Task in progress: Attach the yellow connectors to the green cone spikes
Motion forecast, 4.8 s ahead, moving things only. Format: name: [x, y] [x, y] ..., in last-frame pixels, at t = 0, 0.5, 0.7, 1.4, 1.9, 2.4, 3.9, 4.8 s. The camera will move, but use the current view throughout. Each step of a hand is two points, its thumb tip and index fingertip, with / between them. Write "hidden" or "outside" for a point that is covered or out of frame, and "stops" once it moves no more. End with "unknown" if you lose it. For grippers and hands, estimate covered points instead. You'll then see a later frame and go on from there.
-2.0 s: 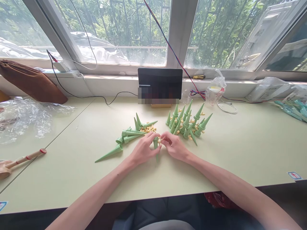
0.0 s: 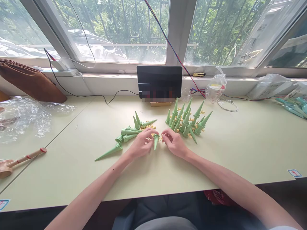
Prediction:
green cone spike: [156, 141] [155, 137] [155, 137] [155, 136] [155, 134] [158, 118] [164, 123] [164, 123]
small yellow connector: [161, 139] [161, 138] [160, 138] [159, 138] [159, 137] [161, 119] hidden hidden
left hand: [154, 139]/[161, 135] [159, 140]/[161, 139] [159, 139]/[160, 139] [158, 140]/[157, 143] [158, 138]/[157, 140] [161, 119]/[159, 121] [149, 133]/[154, 131] [130, 125]/[129, 122]
right hand: [162, 136]/[162, 137] [162, 135]/[162, 138] [162, 135]/[161, 138] [161, 137]/[162, 143] [161, 135]/[162, 140] [158, 137]/[155, 137] [161, 137]/[164, 149] [162, 138]/[165, 150]

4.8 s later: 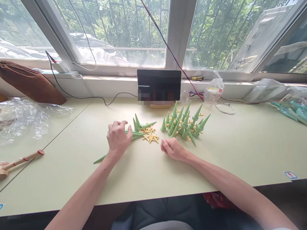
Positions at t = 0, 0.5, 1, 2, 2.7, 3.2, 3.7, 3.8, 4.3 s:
green cone spike: [134, 134] [134, 134] [132, 135] [134, 127] [156, 142] [157, 141] [158, 143] [159, 143] [161, 139]
left hand: [130, 127]/[128, 124] [128, 128]/[125, 129] [127, 128]/[127, 128] [125, 121]/[128, 120] [151, 135]/[152, 137] [151, 134]/[152, 136] [154, 137]/[154, 140] [154, 137]/[154, 141] [156, 140]/[157, 144]
right hand: [161, 141]/[164, 153] [162, 141]/[164, 153] [162, 141]/[164, 152] [162, 142]/[165, 152] [161, 143]/[162, 151] [159, 146]/[158, 138] [158, 146]/[155, 142] [159, 145]/[155, 142] [160, 142]/[159, 140]

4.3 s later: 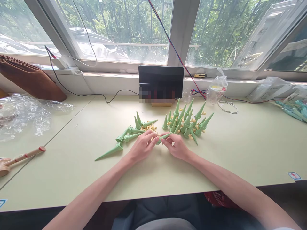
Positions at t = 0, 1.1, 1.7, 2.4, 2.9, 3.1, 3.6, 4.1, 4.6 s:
green cone spike: [163, 137] [159, 138] [148, 126] [151, 127] [146, 124] [148, 126] [159, 142] [162, 147] [163, 151]
left hand: [158, 138]/[158, 142] [158, 146]/[158, 144] [153, 134]/[149, 132] [155, 135]/[153, 132] [151, 131]/[147, 130] [153, 133]/[149, 131] [160, 149]/[157, 149] [161, 153]/[162, 152] [163, 155]/[160, 157]
right hand: [162, 140]/[160, 138] [162, 139]/[162, 139] [162, 138]/[165, 148] [164, 139]/[159, 135] [162, 141]/[157, 139] [161, 142]/[158, 140] [162, 143]/[160, 144] stops

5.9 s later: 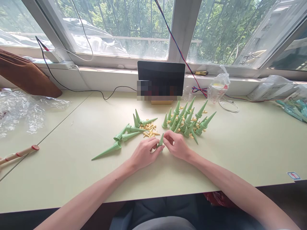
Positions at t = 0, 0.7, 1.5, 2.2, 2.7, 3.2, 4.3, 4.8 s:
green cone spike: [161, 141] [157, 139] [157, 138] [157, 138] [156, 137] stops
left hand: [162, 146]/[156, 152] [159, 143]/[154, 148] [159, 143]/[157, 147] [160, 142]/[159, 145] [160, 141]/[159, 142] [160, 138]/[160, 137] [158, 133]/[159, 132] [157, 133]/[158, 133]

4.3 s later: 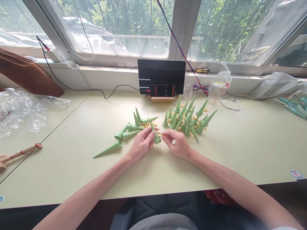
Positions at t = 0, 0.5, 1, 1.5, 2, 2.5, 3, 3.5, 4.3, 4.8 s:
left hand: [158, 131]/[160, 131] [158, 131]/[159, 131] [158, 131]/[157, 134] [160, 133]/[156, 135] [161, 138]/[161, 132] [160, 142]/[162, 129] [160, 140]/[161, 133] [160, 143]/[162, 134] [159, 135]/[159, 129] [158, 134]/[159, 128]
right hand: [163, 138]/[160, 137] [163, 138]/[161, 138] [162, 139]/[160, 140] [162, 139]/[160, 140] [163, 137]/[162, 139] [164, 137]/[163, 140] [164, 138]/[164, 142] [163, 137]/[164, 142] [161, 139]/[159, 136] [162, 138]/[160, 137]

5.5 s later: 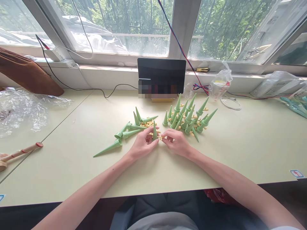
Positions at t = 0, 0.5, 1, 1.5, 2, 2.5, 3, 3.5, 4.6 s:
green cone spike: [155, 132] [156, 134] [156, 135] [158, 131] [158, 131] [159, 134] [160, 134] [158, 136] [158, 138]
left hand: [159, 140]/[161, 129] [160, 141]/[162, 132] [160, 142]/[163, 133] [161, 140]/[162, 131] [162, 141]/[162, 136] [161, 142]/[163, 137] [164, 145]/[164, 135] [161, 145]/[160, 137] [161, 145]/[157, 143]
right hand: [162, 138]/[161, 140] [161, 139]/[163, 143] [162, 140]/[165, 144] [162, 137]/[163, 141] [163, 136]/[165, 142] [164, 136]/[168, 144] [163, 139]/[167, 146] stops

